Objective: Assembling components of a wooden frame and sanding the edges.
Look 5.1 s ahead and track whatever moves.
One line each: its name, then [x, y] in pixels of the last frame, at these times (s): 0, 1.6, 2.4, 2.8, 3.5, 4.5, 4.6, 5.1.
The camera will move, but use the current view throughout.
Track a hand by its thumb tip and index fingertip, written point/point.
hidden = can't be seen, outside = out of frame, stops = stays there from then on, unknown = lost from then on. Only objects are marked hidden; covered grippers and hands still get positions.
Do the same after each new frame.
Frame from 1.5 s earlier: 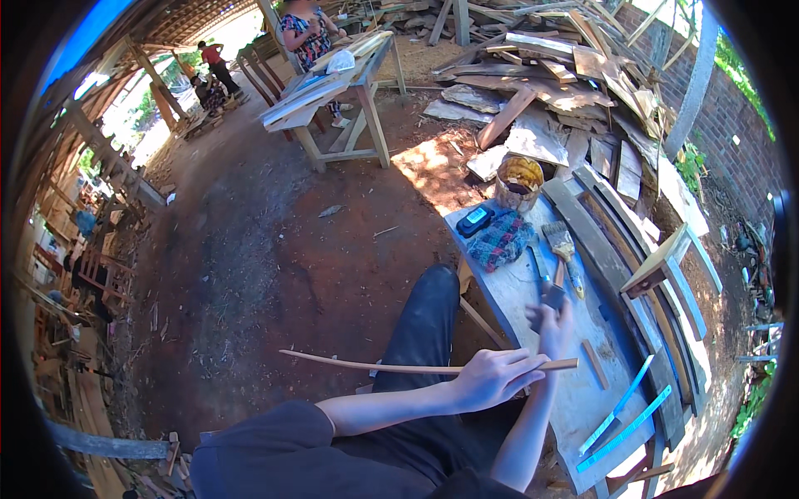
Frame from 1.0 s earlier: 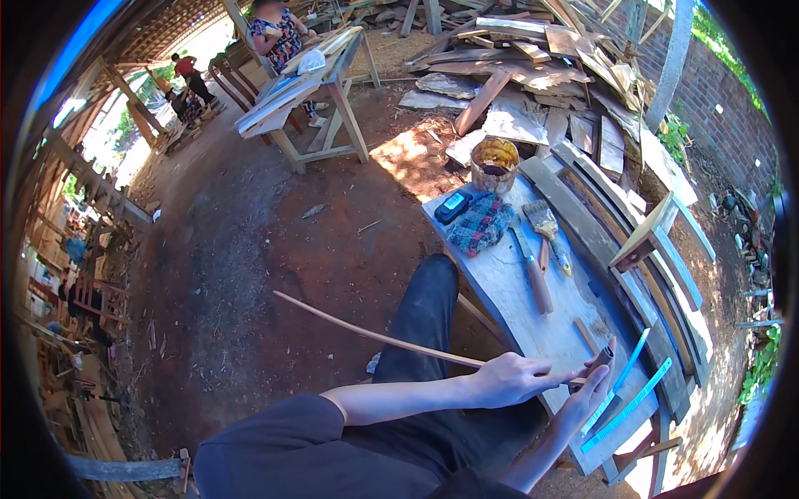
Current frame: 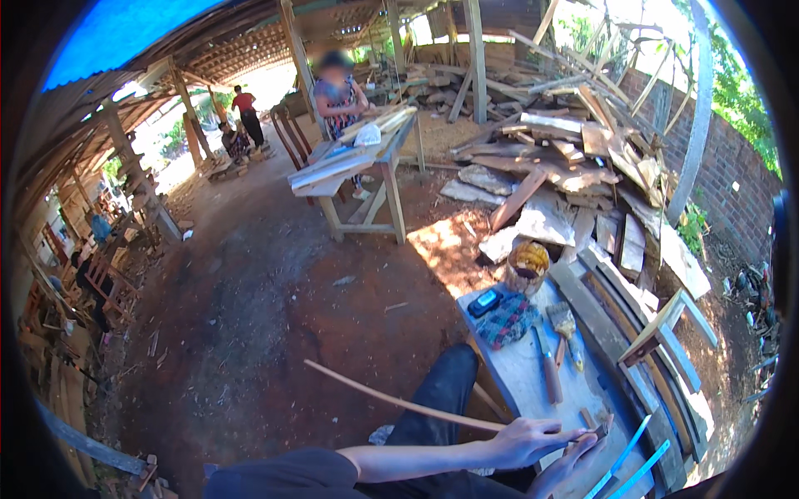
long thin wooden strip: [437, 413] [440, 409] [443, 408] [445, 412] [500, 416] [517, 437] [518, 437] [508, 429]
folded dark sandpaper: [597, 434] [590, 458] [592, 447] [587, 457] [577, 462] [587, 476] [594, 471] [582, 469]
left hand: [555, 446]/[585, 427] [555, 454]/[582, 438] [554, 450]/[580, 434] [549, 455]/[577, 439] [546, 448]/[572, 439] [555, 464]/[583, 456] [555, 463]/[584, 455] [561, 457]/[573, 453]
right hand: [597, 437]/[611, 421] [583, 443]/[607, 427] [578, 437]/[602, 421] [579, 443]/[601, 429] [559, 448]/[592, 430] [580, 458]/[617, 449] stops

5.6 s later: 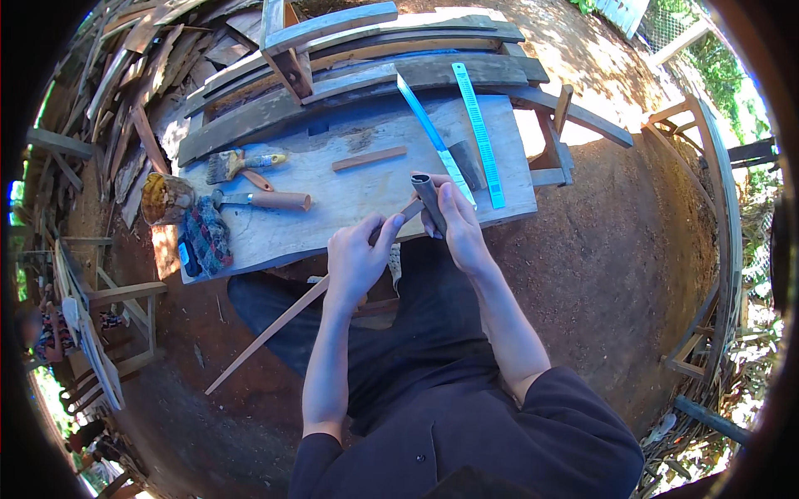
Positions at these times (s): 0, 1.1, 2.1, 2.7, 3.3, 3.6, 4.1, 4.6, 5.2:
long thin wooden strip: [312, 293] [345, 250] [290, 300] [305, 303] [294, 298] [304, 308] [293, 302] [283, 297] [281, 305]
folded dark sandpaper: [429, 203] [515, 220] [406, 232] [416, 200] [408, 228] [406, 211] [388, 195] [391, 207] [399, 207]
left hand: [397, 219]/[387, 230] [479, 221]/[476, 205] [400, 266]/[383, 249] [412, 260]/[397, 249] [391, 253]/[377, 242] [398, 256]/[386, 248] [380, 241]/[372, 242] [371, 230]/[360, 230] [353, 234]/[345, 226]
right hand: [444, 185]/[415, 179] [524, 207]/[514, 197] [404, 226]/[396, 191] [411, 210]/[411, 178] [401, 222]/[401, 198] [400, 207]/[400, 183] [386, 199]/[387, 177] [386, 200]/[386, 181] [403, 193]/[387, 178]

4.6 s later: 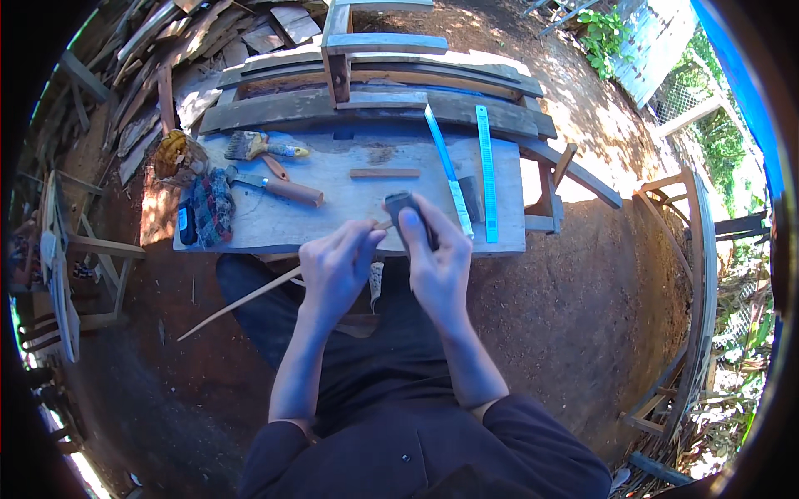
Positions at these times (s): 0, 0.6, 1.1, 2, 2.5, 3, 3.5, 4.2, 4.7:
long thin wooden strip: [286, 277] [284, 284] [297, 278] [332, 285] [353, 284] [348, 285] [358, 287] [351, 281] [386, 296]
folded dark sandpaper: [407, 216] [416, 216] [419, 221] [459, 226] [497, 217] [486, 223] [493, 213] [510, 240] [517, 211]
left hand: [384, 233]/[373, 231] [368, 232]/[362, 223] [401, 263]/[399, 232] [421, 240]/[425, 210] [440, 242]/[448, 213] [447, 238]/[455, 205] [455, 251]/[465, 219] [453, 238]/[447, 219] [473, 249]/[483, 229]
right hand: [406, 208]/[407, 192] [425, 203]/[411, 189] [413, 220]/[412, 188] [477, 217]/[467, 186] [510, 210]/[520, 180] [514, 213]/[495, 177] [512, 203]/[497, 175] [532, 233]/[532, 210] [526, 210]/[527, 188]

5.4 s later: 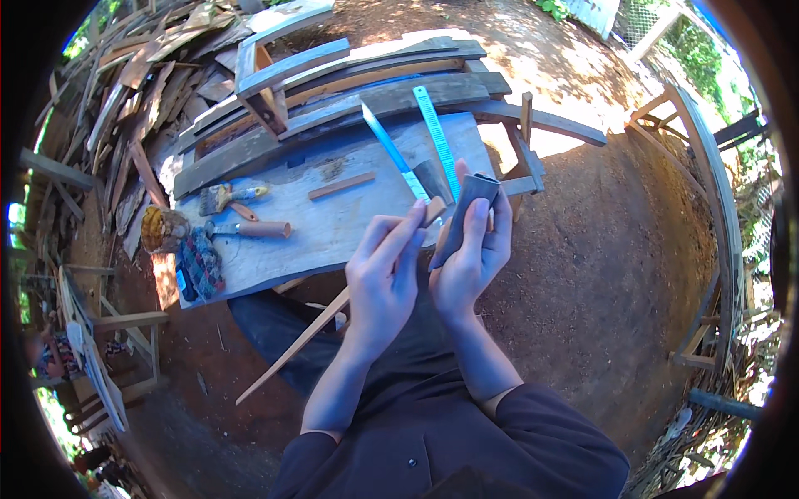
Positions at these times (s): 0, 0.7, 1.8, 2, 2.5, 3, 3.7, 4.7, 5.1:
long thin wooden strip: [338, 302] [332, 303] [318, 321] [322, 308] [353, 304] [353, 301] [323, 289] [380, 252] [392, 250]
folded dark sandpaper: [466, 215] [440, 219] [445, 208] [446, 205] [468, 218] [471, 223] [473, 231] [508, 212] [508, 214]
left hand: [417, 235]/[420, 200] [409, 228]/[411, 195] [368, 229]/[373, 228] [385, 212]/[388, 222] [453, 250]/[434, 244] [456, 255]/[441, 246] [409, 217]/[405, 210] [496, 219]/[496, 212] [497, 221]/[497, 216]
right hand: [485, 198]/[484, 169] [456, 200]/[454, 170] [459, 196]/[449, 166] [456, 191]/[447, 167] [467, 208]/[460, 197] [473, 210]/[460, 202] [477, 214]/[471, 207] [513, 201]/[509, 195] [514, 205]/[513, 198]

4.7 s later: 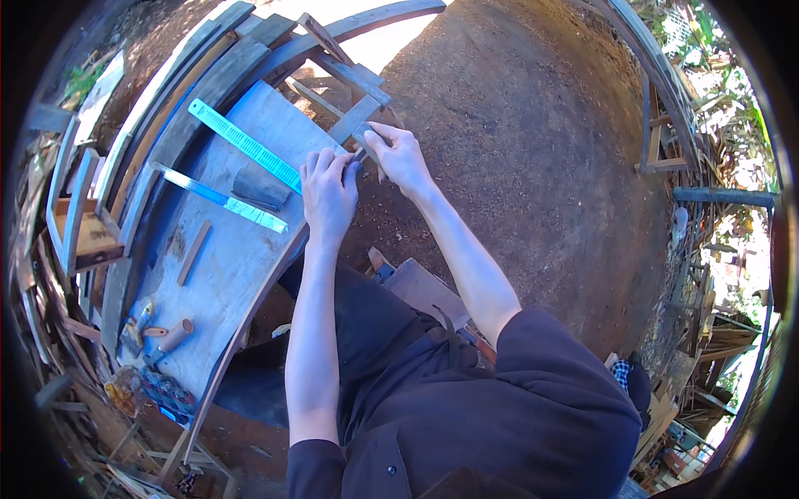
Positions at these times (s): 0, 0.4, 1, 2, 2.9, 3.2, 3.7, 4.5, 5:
long thin wooden strip: [266, 284] [272, 278] [266, 285] [263, 288] [258, 298] [257, 299] [252, 309] [263, 298] [255, 303]
folded dark sandpaper: [370, 145] [371, 148] [373, 141] [373, 150] [369, 143] [367, 141] [376, 149] [367, 144] [391, 177]
right hand: [366, 132]/[361, 125] [370, 135]/[367, 126] [372, 129]/[364, 119] [369, 135]/[361, 128] [369, 132]/[361, 126] [366, 128]/[357, 121] [372, 133]/[362, 127] [366, 130]/[356, 126] [391, 165]/[383, 159]

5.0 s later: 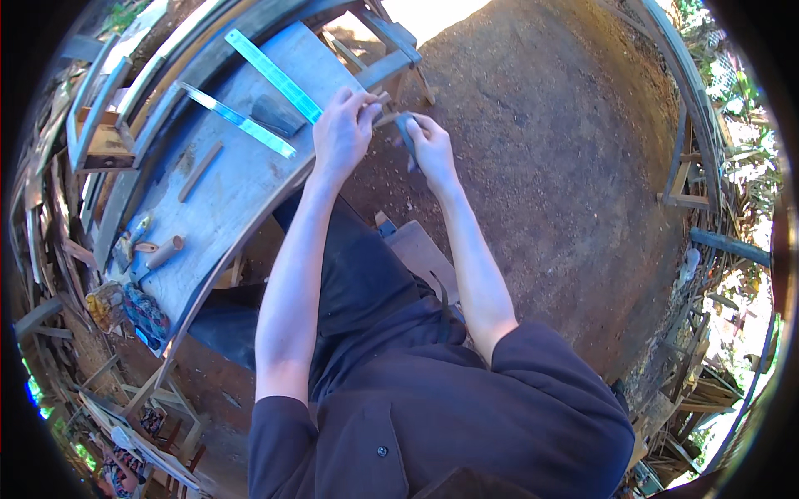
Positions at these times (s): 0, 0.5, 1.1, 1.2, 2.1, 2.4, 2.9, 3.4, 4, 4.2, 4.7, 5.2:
long thin wooden strip: [247, 232] [213, 276] [205, 298] [207, 299] [194, 355] [197, 355] [188, 360] [190, 361] [182, 327] [188, 331] [163, 367] [280, 329]
folded dark sandpaper: [407, 135] [337, 69] [313, 84] stops
small wooden stool frame: [106, 119] [106, 119] [106, 119] [106, 119] [113, 108] [108, 100] [115, 177] [197, 228] [186, 206] [203, 196] [221, 193] [228, 182]
left hand: [376, 107]/[373, 103] [340, 135]/[348, 120] [259, 184]/[237, 179] [247, 201]/[227, 194] [182, 329]/[175, 329] [193, 335]/[174, 330] [182, 352]/[166, 344] [186, 359]/[173, 345] [184, 304]/[167, 287] [184, 304]/[169, 289] [158, 372]/[146, 332] [356, 286]/[330, 254]
right hand: [409, 122]/[403, 116] [329, 73]/[338, 52] [266, 145]/[262, 150] [269, 130]/[270, 131] [110, 150]/[118, 96] [93, 123]/[110, 80] [78, 93]/[106, 102] [183, 163]/[204, 180] [183, 134]/[199, 163] [207, 106]/[228, 120] [203, 139]/[203, 140] [208, 142]/[201, 145]

